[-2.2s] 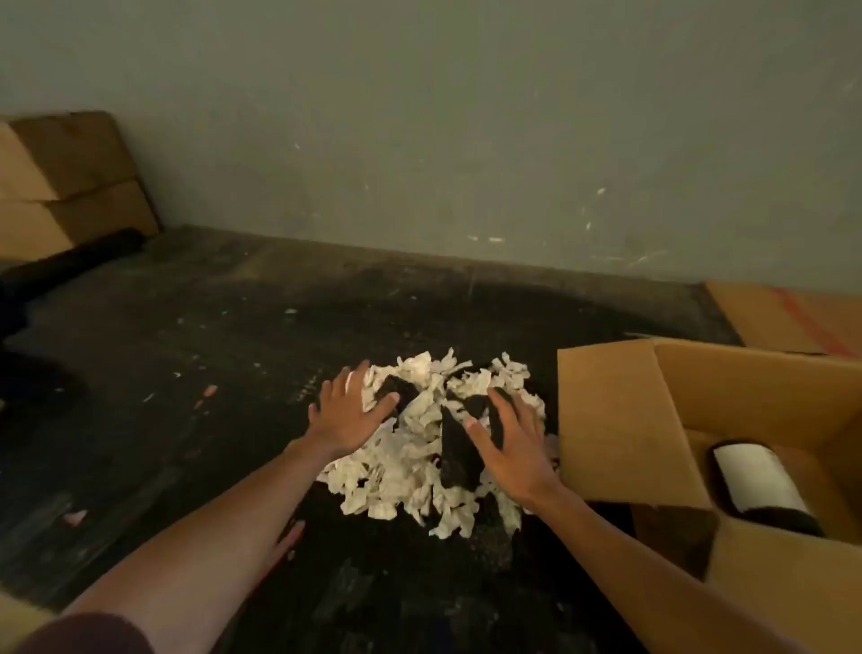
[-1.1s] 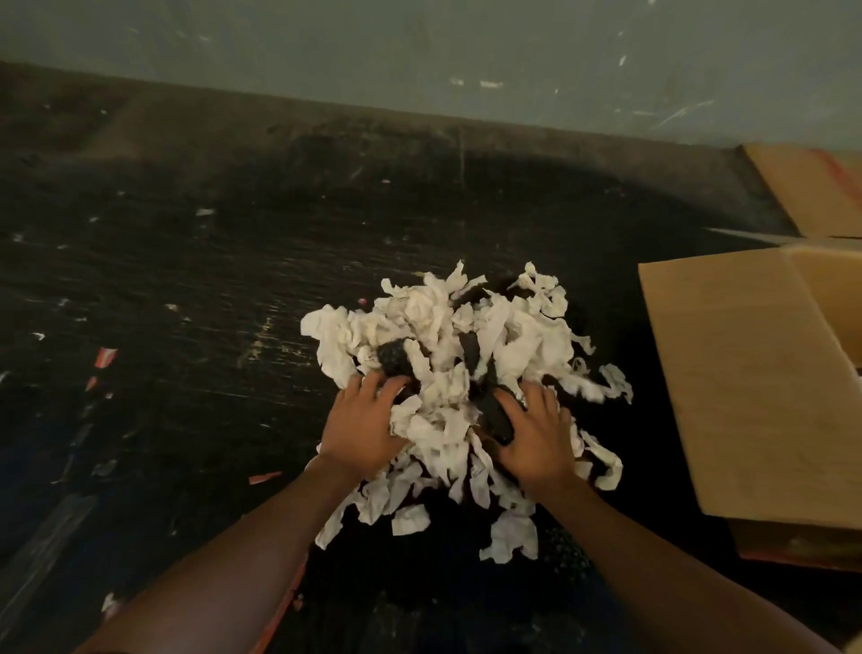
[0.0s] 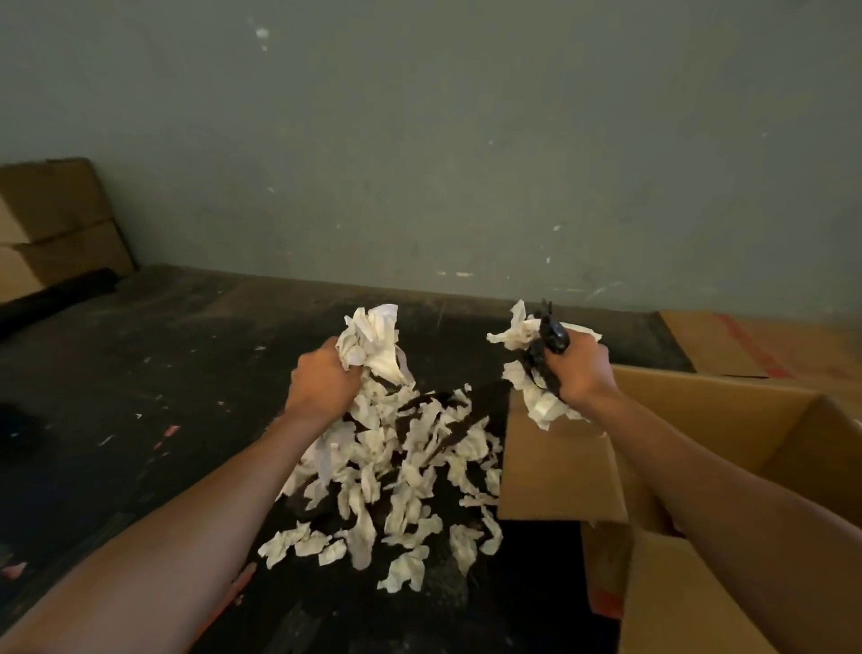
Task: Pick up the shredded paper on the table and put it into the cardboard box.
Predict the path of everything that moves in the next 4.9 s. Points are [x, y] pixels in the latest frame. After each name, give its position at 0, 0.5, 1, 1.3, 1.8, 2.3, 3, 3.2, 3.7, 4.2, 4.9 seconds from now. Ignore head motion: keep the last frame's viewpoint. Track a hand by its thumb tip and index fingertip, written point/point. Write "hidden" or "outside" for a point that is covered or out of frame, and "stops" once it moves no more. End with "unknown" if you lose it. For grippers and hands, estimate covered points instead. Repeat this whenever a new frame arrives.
handful of white shredded paper: [373, 345] [519, 288] [736, 287] [738, 364] [671, 473] [664, 500] [659, 498] [655, 493] [646, 510] [643, 508] [641, 495]
handful of white paper and black scraps: [543, 353] [716, 310] outside [830, 409] [773, 455] [774, 498] [790, 516] [794, 513] [767, 523] [782, 519] [801, 507]
long white paper strip: hidden hidden [642, 404] [616, 421] [592, 422] [592, 422] [592, 422] [592, 422] [592, 422] [592, 422] [601, 425]
left hand: [363, 349]/[354, 353] [509, 285]/[497, 301] [720, 276]/[706, 302] [724, 360]/[710, 376] [699, 485]/[646, 452] [713, 539]/[668, 508] [712, 550]/[679, 544] [714, 555]/[691, 556] [666, 484]/[639, 477] [664, 481]/[653, 454] [648, 417]/[646, 381]
right hand: [544, 344]/[542, 351] [735, 298]/[728, 309] outside [834, 395]/[829, 406] [762, 452]/[756, 455] [792, 542]/[771, 506] [798, 569]/[774, 558] [793, 557]/[788, 557] [748, 487]/[733, 467] [745, 482]/[735, 468] [758, 530]/[754, 536]

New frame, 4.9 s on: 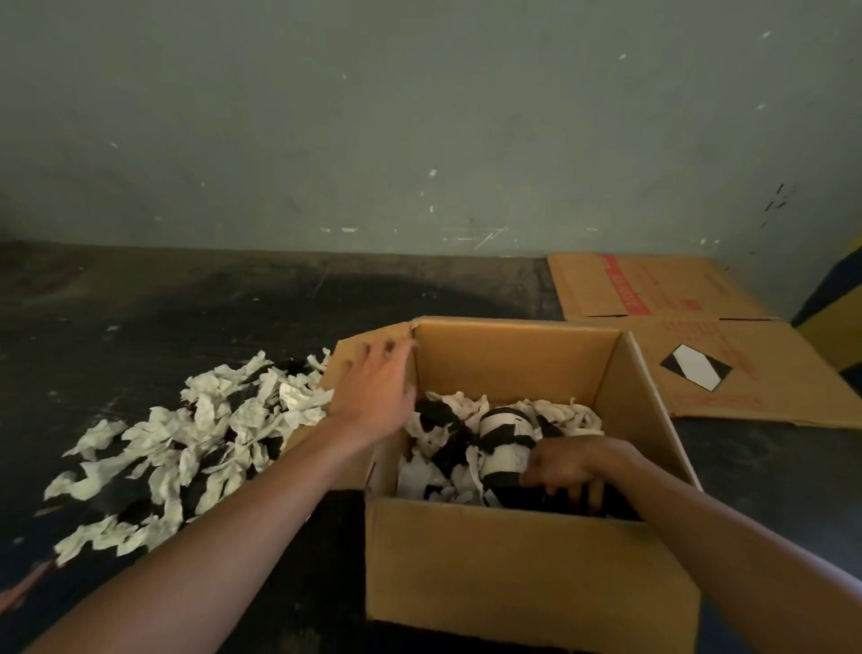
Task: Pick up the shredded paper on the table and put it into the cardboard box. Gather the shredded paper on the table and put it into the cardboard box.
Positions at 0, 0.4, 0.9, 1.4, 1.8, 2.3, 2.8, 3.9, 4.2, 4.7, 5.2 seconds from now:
handful of white paper and black scraps: [563, 452] [550, 450] [559, 456] [568, 460] [569, 462] [571, 455] [581, 462] hidden hidden hidden hidden
long white paper strip: [378, 390] [385, 391] [472, 422] hidden hidden hidden hidden hidden hidden hidden hidden
left hand: [412, 379]/[418, 340] [353, 406]/[364, 406] [464, 397]/[474, 371] [473, 516]/[469, 496] [486, 440]/[470, 407] [459, 463]/[452, 449] [463, 402]/[473, 388] outside/[24, 652] [68, 649]/[15, 576] [52, 518]/[74, 484] [121, 435]/[123, 415]
right hand: [521, 478]/[531, 481] [490, 487]/[516, 516] [511, 487]/[521, 511] [560, 512]/[560, 507] [539, 451]/[542, 416] [575, 482]/[560, 465] [547, 410]/[543, 408] outside/[246, 591] [178, 601]/[252, 514] [140, 498]/[170, 452] [286, 414]/[323, 408]

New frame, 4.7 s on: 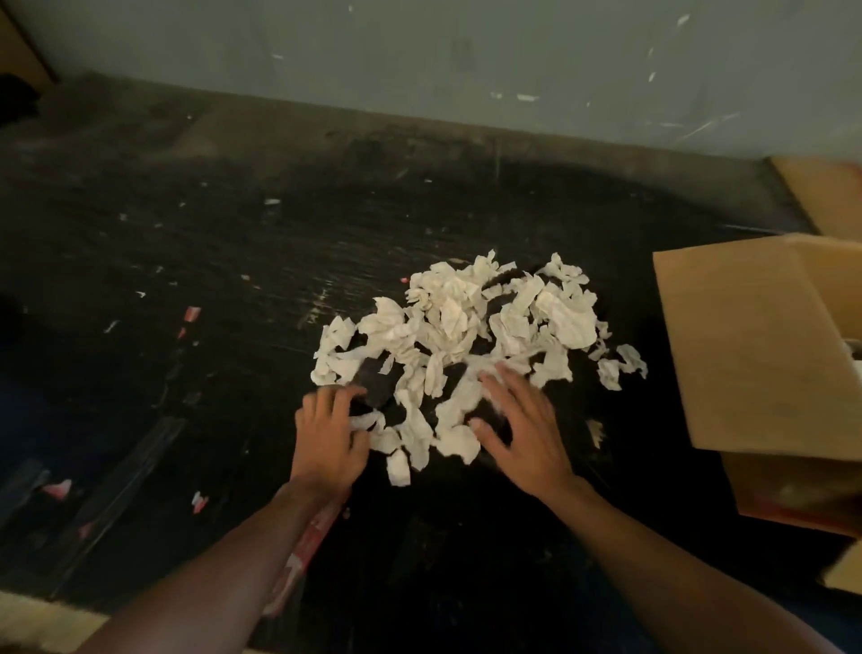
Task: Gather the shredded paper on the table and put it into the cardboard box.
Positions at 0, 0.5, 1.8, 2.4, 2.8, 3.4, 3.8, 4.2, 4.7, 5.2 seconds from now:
handful of white shredded paper: [404, 337] [410, 331] [407, 363] [418, 353] [398, 328] [445, 277] [739, 293] outside outside [830, 367]
handful of white shredded paper: [525, 330] [533, 326] [476, 370] [474, 360] [501, 338] [663, 292] outside outside outside [852, 377]
left hand: [362, 427]/[357, 390] [376, 336]/[355, 312] [398, 431]/[425, 344] [416, 370]/[416, 337] [401, 339]/[383, 319] [456, 309]/[421, 284] [759, 344]/[679, 297] outside outside outside/[818, 348]
right hand: [472, 417]/[482, 367] [558, 331]/[583, 326] [458, 432]/[455, 357] [476, 379]/[477, 358] [490, 347]/[492, 353] [654, 301]/[656, 293] outside outside outside outside/[851, 342]

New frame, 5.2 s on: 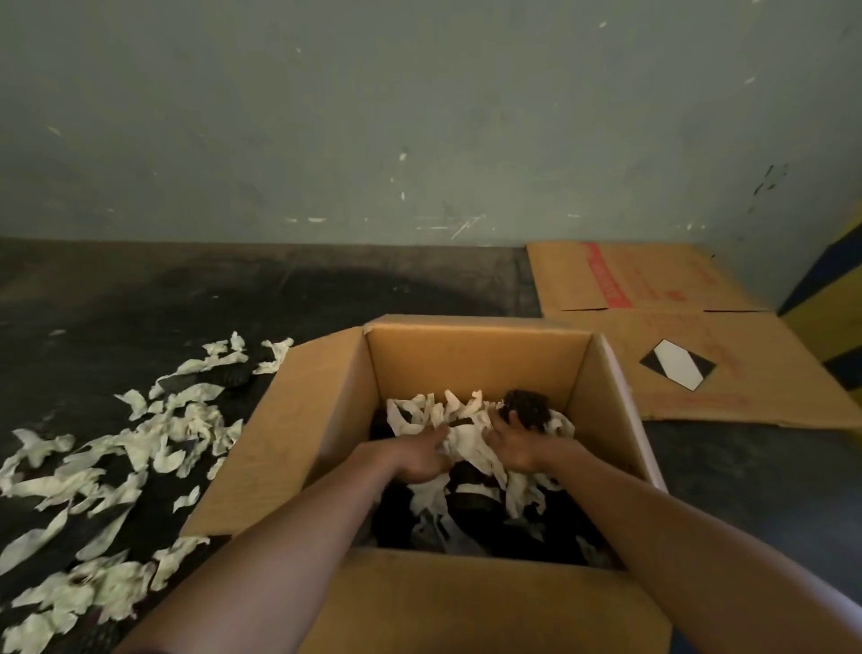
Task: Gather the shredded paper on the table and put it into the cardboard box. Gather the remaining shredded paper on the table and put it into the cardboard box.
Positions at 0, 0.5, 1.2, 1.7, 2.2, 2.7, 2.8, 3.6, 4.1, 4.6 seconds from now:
handful of white shredded paper: [431, 434] [428, 448] [428, 453] [384, 473] [384, 473] [384, 473] [384, 473] hidden hidden hidden
handful of white shredded paper: [492, 438] [503, 452] [510, 455] [450, 468] [450, 468] [450, 468] [450, 468] hidden hidden hidden
loose white paper shreds: hidden hidden hidden hidden [203, 513] [203, 513] [203, 513] [203, 513] [190, 539] [198, 543]
left hand: [455, 456]/[441, 416] [439, 471]/[429, 437] [432, 504]/[423, 496] [336, 439]/[339, 390] outside outside outside outside outside/[15, 479] outside
right hand: [482, 429]/[492, 405] [500, 463]/[492, 425] [533, 512]/[531, 488] [410, 446]/[430, 400] outside/[74, 625] outside outside/[75, 635] [118, 506]/[164, 464] [91, 514]/[150, 480] [73, 510]/[121, 481]

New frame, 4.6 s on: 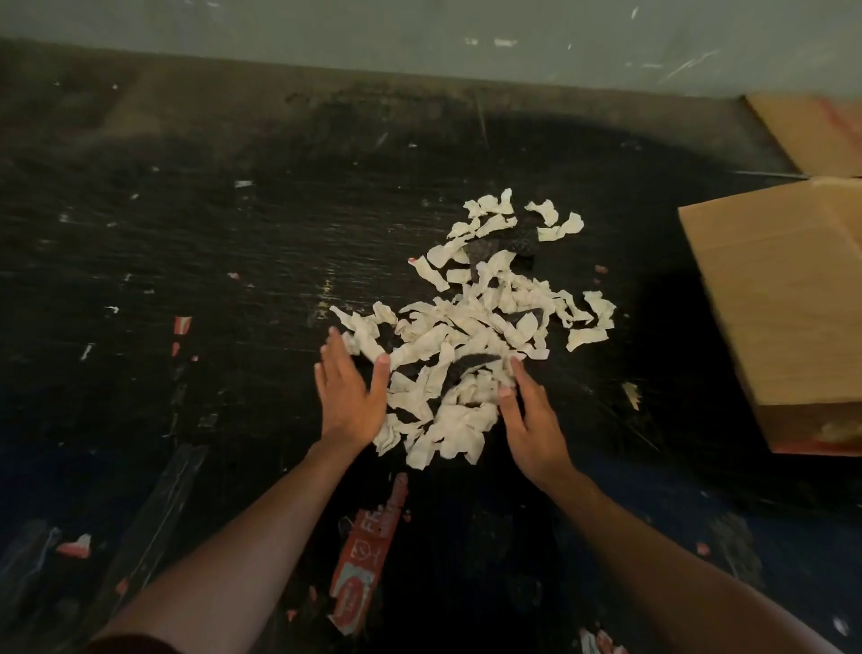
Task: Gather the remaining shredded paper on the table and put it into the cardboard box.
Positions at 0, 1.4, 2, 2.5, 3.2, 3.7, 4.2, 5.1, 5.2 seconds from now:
small handful of shredded paper: [411, 348] [444, 293] [430, 320] [423, 361] [404, 327] [398, 289] [483, 285] outside outside
paper shreds with black bubble wrap: [498, 276] [475, 266] [481, 314] [475, 348] [480, 332] [555, 278] [796, 258] outside outside
loose white paper shreds: [451, 411] [454, 380] stops
left hand: [386, 354]/[335, 329] [479, 183]/[477, 204] [453, 305]/[455, 291] [428, 400]/[430, 319] [411, 341]/[397, 326] [418, 310]/[401, 326] [535, 355]/[516, 387] outside outside
right hand: [503, 385]/[512, 355] [485, 189]/[473, 204] [512, 307]/[499, 319] [480, 413]/[459, 346] [479, 353]/[485, 337] [561, 302]/[570, 306] [843, 311]/outside outside outside

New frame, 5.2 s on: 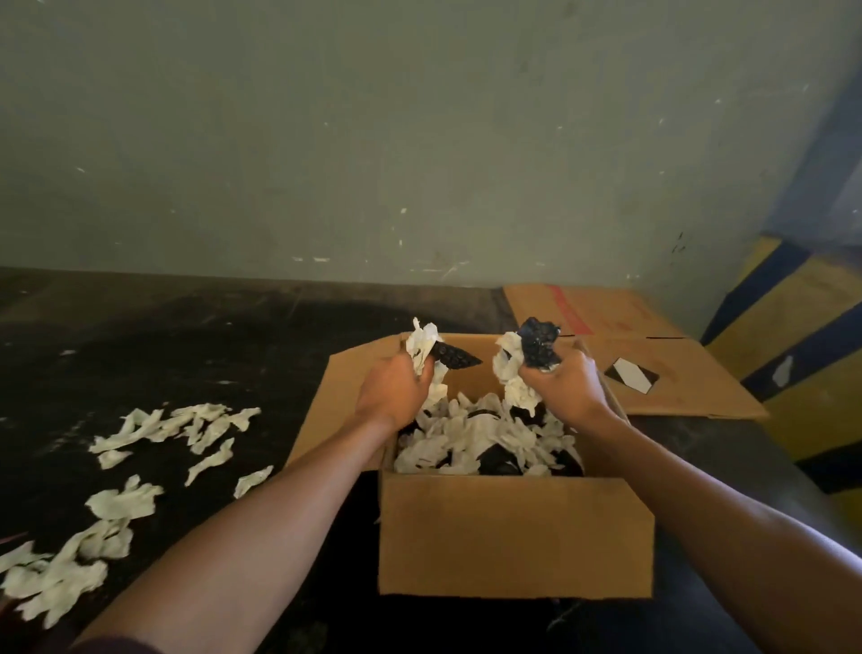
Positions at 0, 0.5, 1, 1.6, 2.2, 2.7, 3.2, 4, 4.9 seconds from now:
small handful of shredded paper: [428, 351] [453, 387] [456, 438] [468, 429] [468, 421] [472, 415] [472, 415] hidden hidden
paper shreds with black bubble wrap: [527, 353] [511, 399] [522, 416] [535, 421] [532, 413] [537, 415] [537, 415] hidden hidden
loose white paper shreds: [124, 496] [124, 496] [124, 496] [124, 496] [124, 496] [124, 496] [124, 496] [132, 482] [184, 493]
left hand: [429, 355]/[420, 373] [473, 392]/[449, 363] [491, 442]/[477, 429] [504, 447]/[493, 423] [496, 408]/[496, 400] [299, 524]/[297, 478] outside [74, 625]/[12, 549] [129, 433]/[113, 400]
right hand: [519, 367]/[529, 373] [512, 369]/[521, 349] [509, 413]/[506, 396] [540, 428]/[535, 409] [528, 396]/[529, 391] [376, 487]/[383, 433] outside [121, 539]/[151, 485] [200, 395]/[221, 379]

